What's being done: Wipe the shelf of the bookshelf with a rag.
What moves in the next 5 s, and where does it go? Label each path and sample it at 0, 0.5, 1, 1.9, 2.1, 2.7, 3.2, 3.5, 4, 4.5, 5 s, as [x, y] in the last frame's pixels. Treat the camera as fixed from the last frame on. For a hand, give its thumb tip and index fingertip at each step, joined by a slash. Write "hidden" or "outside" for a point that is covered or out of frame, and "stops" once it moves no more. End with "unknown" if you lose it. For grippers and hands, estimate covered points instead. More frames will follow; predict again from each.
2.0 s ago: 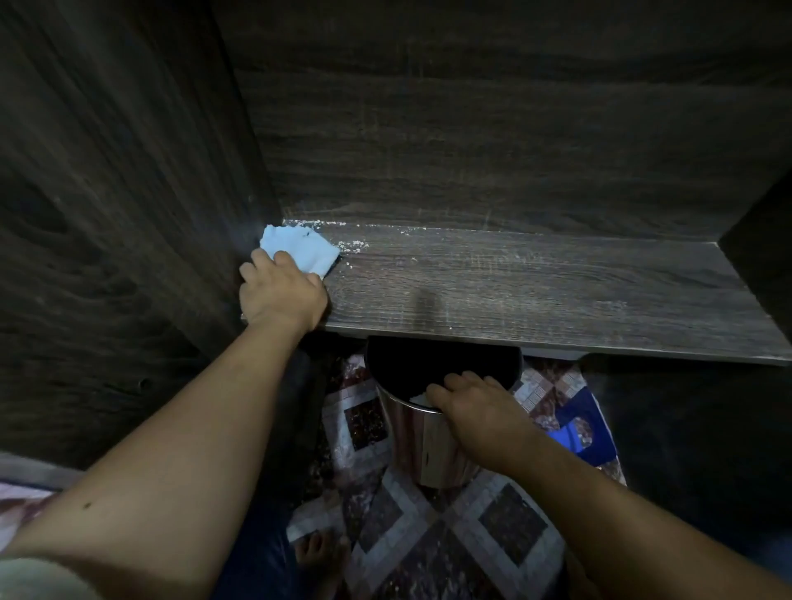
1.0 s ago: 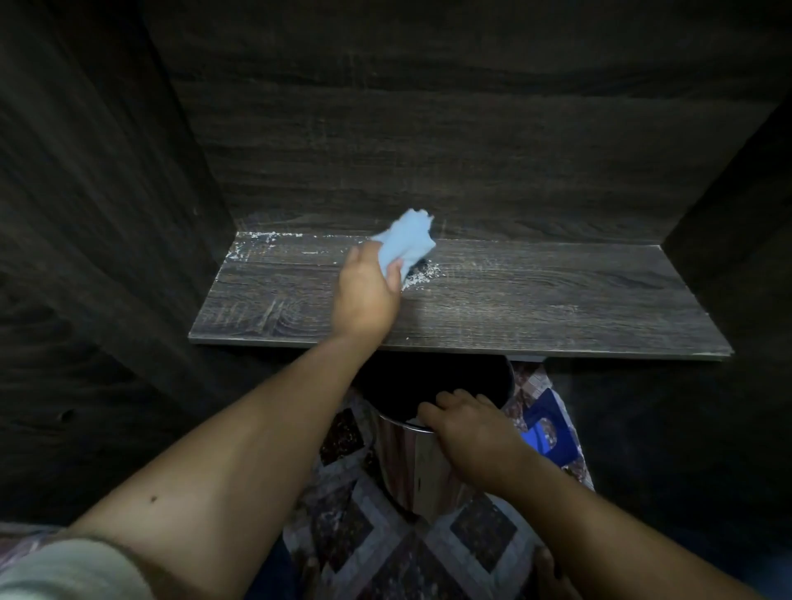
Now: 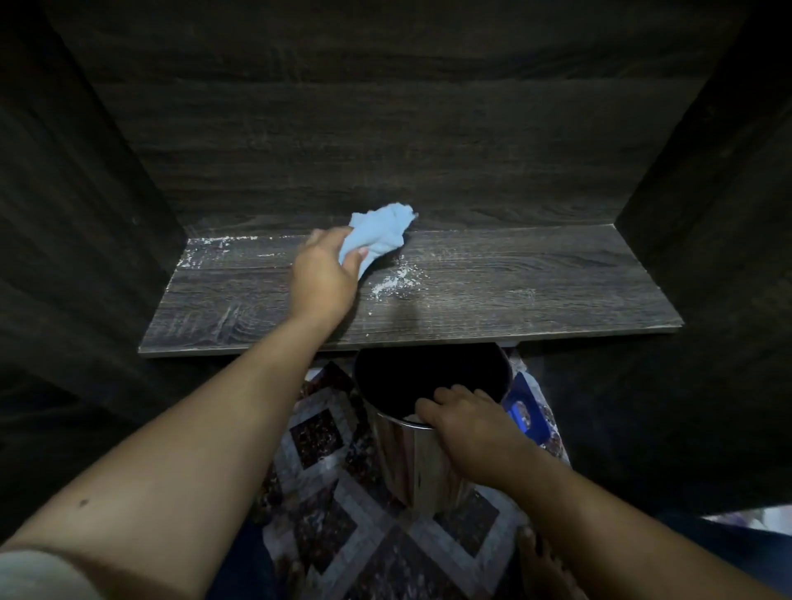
light blue rag: [377, 234] [407, 284] [436, 329] [424, 223] [429, 233] [440, 288] [439, 344] [426, 308] [409, 285] [427, 343] [404, 300]
shiny metal trash bin: [429, 419] [440, 421] [433, 428] [435, 412] [438, 409] [440, 424] [437, 448] [432, 446] [429, 432] [429, 446] [420, 452]
left hand: [359, 248]/[353, 234] [387, 296]/[384, 279] [416, 338]/[414, 317] [400, 239]/[401, 221] [405, 246]/[410, 229] [400, 292]/[423, 277] [401, 344]/[421, 342] [378, 314]/[410, 286] [388, 294]/[377, 259] [400, 350]/[416, 324] [379, 319]/[375, 286]
right hand: [435, 420]/[413, 399] [452, 419]/[426, 396] [446, 424]/[417, 399] [449, 414]/[426, 391] [447, 429]/[433, 403] [461, 426]/[434, 404] [457, 440]/[424, 414] [451, 440]/[415, 411] [442, 422]/[411, 397] [447, 439]/[412, 411] [442, 446]/[405, 417]

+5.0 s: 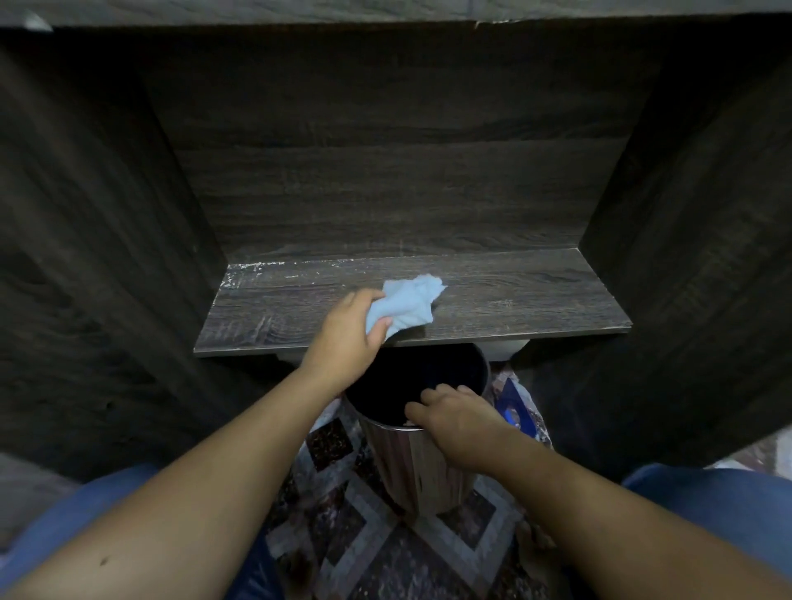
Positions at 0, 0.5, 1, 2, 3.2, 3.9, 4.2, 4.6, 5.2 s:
light blue rag: [405, 304] [409, 336] [327, 275] [262, 281] [243, 261] [249, 248] [269, 258] [248, 243] [325, 259]
shiny metal trash bin: [420, 424] [426, 425] [400, 413] [372, 408] [379, 409] [383, 408] [396, 412] [392, 409] [407, 413]
left hand: [386, 319]/[382, 294] [391, 340]/[390, 320] [313, 296]/[303, 290] [264, 300]/[250, 294] [234, 276]/[231, 266] [229, 262]/[224, 243] [257, 275]/[254, 263] [230, 259]/[227, 237] [304, 269]/[311, 254]
right hand: [436, 419]/[407, 398] [438, 417]/[411, 401] [413, 415]/[390, 399] [395, 438]/[373, 412] [398, 433]/[376, 410] [398, 420]/[382, 405] [408, 435]/[391, 410] [413, 432]/[389, 408] [424, 426]/[405, 414]

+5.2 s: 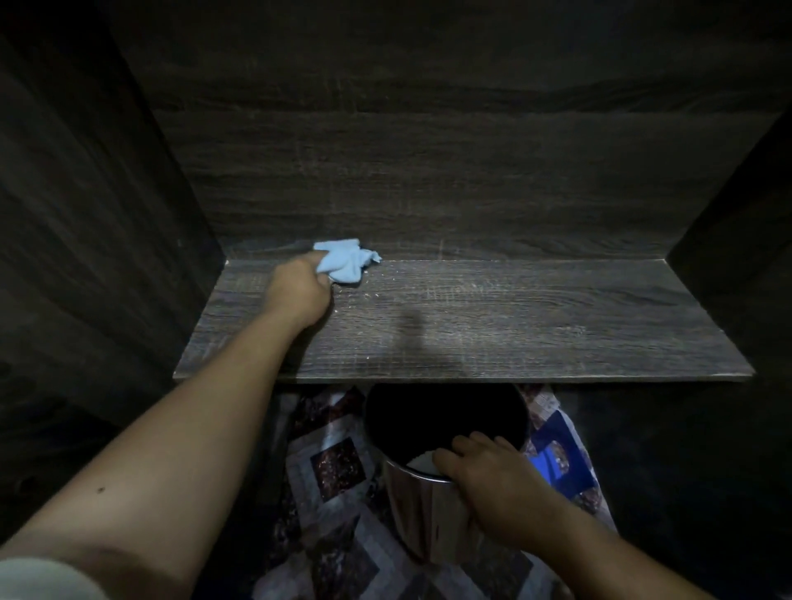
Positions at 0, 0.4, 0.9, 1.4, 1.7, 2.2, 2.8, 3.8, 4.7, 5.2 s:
light blue rag: [344, 260] [359, 235] [332, 268] [385, 286] [409, 298] [450, 330] [473, 390] [475, 346] [463, 269] [476, 324]
shiny metal trash bin: [444, 471] [444, 468] [445, 465] [445, 468] [452, 469] [454, 476] [445, 499] [472, 502] [478, 477] [483, 486]
left hand: [318, 272]/[327, 252] [322, 238]/[341, 215] [311, 277]/[306, 262] [360, 292]/[369, 272] [384, 299]/[400, 286] [427, 332]/[445, 319] [438, 393]/[463, 395] [456, 356]/[447, 325] [439, 281]/[432, 245] [447, 338]/[458, 318]
right hand: [466, 493]/[441, 472] [469, 499]/[445, 472] [458, 466]/[438, 446] [452, 469]/[436, 446] [460, 467]/[440, 444] [465, 470]/[441, 446] [494, 568]/[467, 532] [487, 493]/[457, 465] [492, 471]/[465, 444] [498, 480]/[467, 453]

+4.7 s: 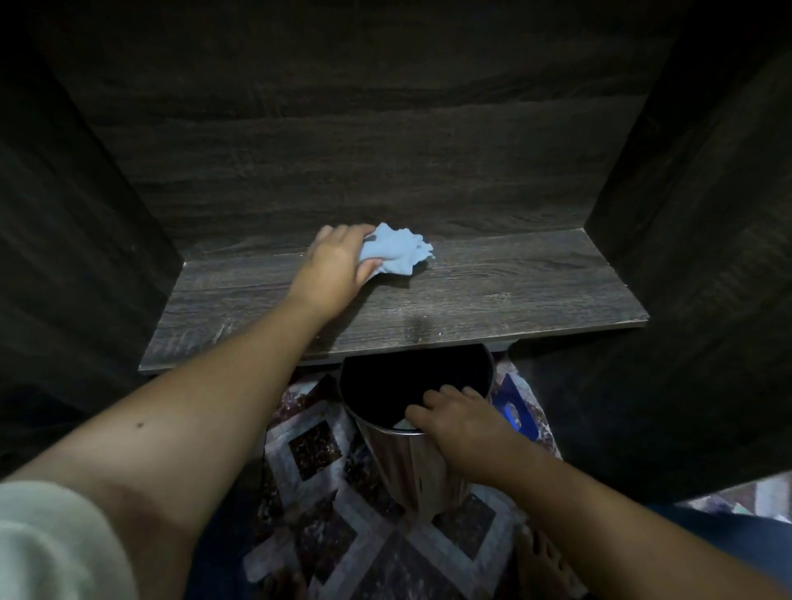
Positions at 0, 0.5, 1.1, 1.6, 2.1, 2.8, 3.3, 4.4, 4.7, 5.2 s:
light blue rag: [395, 250] [413, 298] [381, 329] [258, 295] [363, 313] [334, 231] [325, 236] [364, 255] [390, 286] [395, 346]
shiny metal trash bin: [418, 428] [422, 435] [413, 459] [395, 442] [404, 444] [401, 432] [401, 417] [405, 428] [407, 433] [412, 449]
left hand: [374, 262]/[366, 231] [388, 313]/[398, 295] [354, 344]/[364, 310] [260, 317]/[234, 300] [364, 330]/[345, 317] [307, 253]/[304, 236] [303, 264]/[307, 249] [350, 263]/[349, 241] [369, 300]/[373, 272] [368, 349]/[375, 355]
right hand: [429, 421]/[407, 402] [434, 428]/[409, 409] [430, 452]/[399, 432] [409, 436]/[382, 415] [415, 432]/[389, 415] [422, 467]/[402, 436] [418, 448]/[401, 418] [420, 424]/[400, 407] [426, 430]/[402, 413] [435, 459]/[411, 442]

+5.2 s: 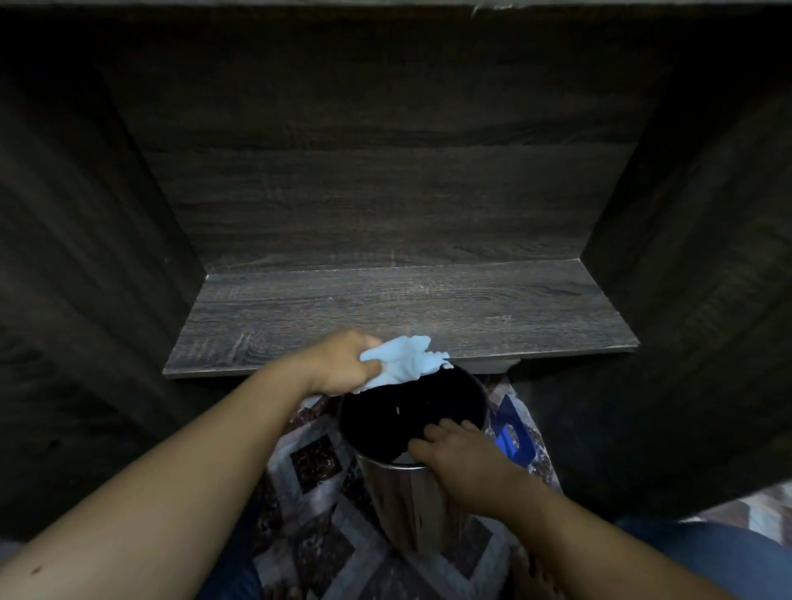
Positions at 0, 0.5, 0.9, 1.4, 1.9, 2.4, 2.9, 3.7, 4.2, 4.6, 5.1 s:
light blue rag: [403, 360] [407, 321] [395, 323] [413, 298] [409, 325] [364, 311] [203, 307] [283, 276] [346, 301] [232, 257] [224, 268]
shiny metal trash bin: [416, 459] [419, 453] [421, 454] [421, 464] [423, 456] [409, 453] [375, 440] [398, 441] [382, 443] [383, 443] [391, 442]
left hand: [378, 361]/[384, 367] [386, 336]/[384, 311] [378, 347]/[387, 318] [390, 306]/[379, 295] [391, 342]/[380, 315] [343, 326]/[333, 316] [208, 338]/[180, 315] [289, 304]/[270, 272] [343, 323]/[350, 300] [233, 286]/[228, 264] [236, 286]/[221, 277]
right hand: [437, 469]/[414, 452] [434, 447]/[413, 430] [437, 446]/[413, 428] [436, 455]/[410, 437] [441, 446]/[413, 427] [420, 442]/[394, 426] [385, 430]/[360, 416] [406, 429]/[379, 415] [394, 436]/[368, 423] [407, 483]/[383, 447] [417, 482]/[397, 450]

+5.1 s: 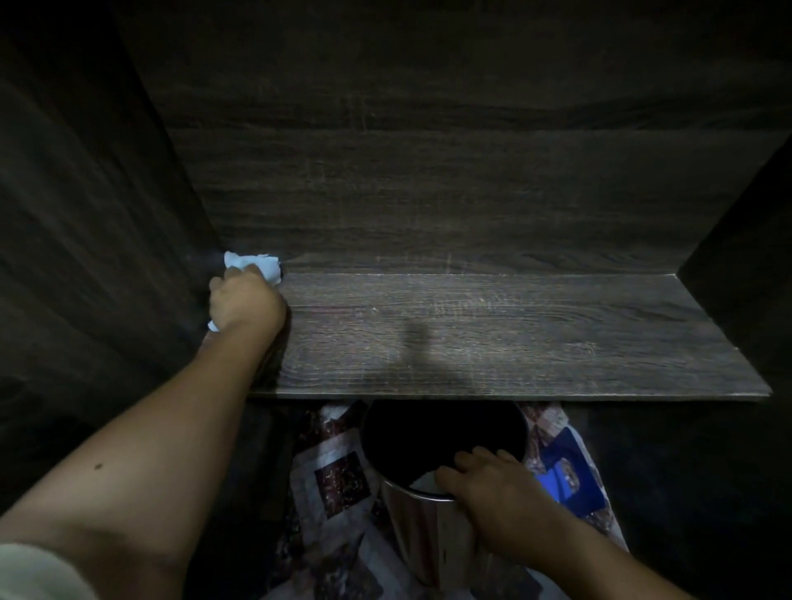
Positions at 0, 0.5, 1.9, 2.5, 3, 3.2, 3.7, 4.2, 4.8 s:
light blue rag: [254, 267] [356, 271] [484, 293] [435, 264] [470, 327] [486, 364] [472, 316] [493, 400] [481, 381]
shiny metal trash bin: [444, 492] [465, 476] [487, 485] [487, 481] [489, 494] [491, 505] [507, 532] [498, 533] [506, 534]
left hand: [266, 288]/[249, 276] [358, 287]/[357, 264] [457, 292]/[467, 280] [402, 274]/[421, 250] [433, 333]/[460, 313] [455, 368]/[480, 355] [439, 334]/[449, 300] [479, 414]/[473, 394] [465, 394]/[455, 368]
right hand: [477, 548]/[452, 505] [484, 474]/[454, 445] [517, 528]/[494, 487] [512, 531]/[490, 486] [498, 496]/[478, 472] [503, 507]/[480, 480] [528, 516]/[488, 484] [524, 527]/[484, 495] [526, 528]/[491, 496]

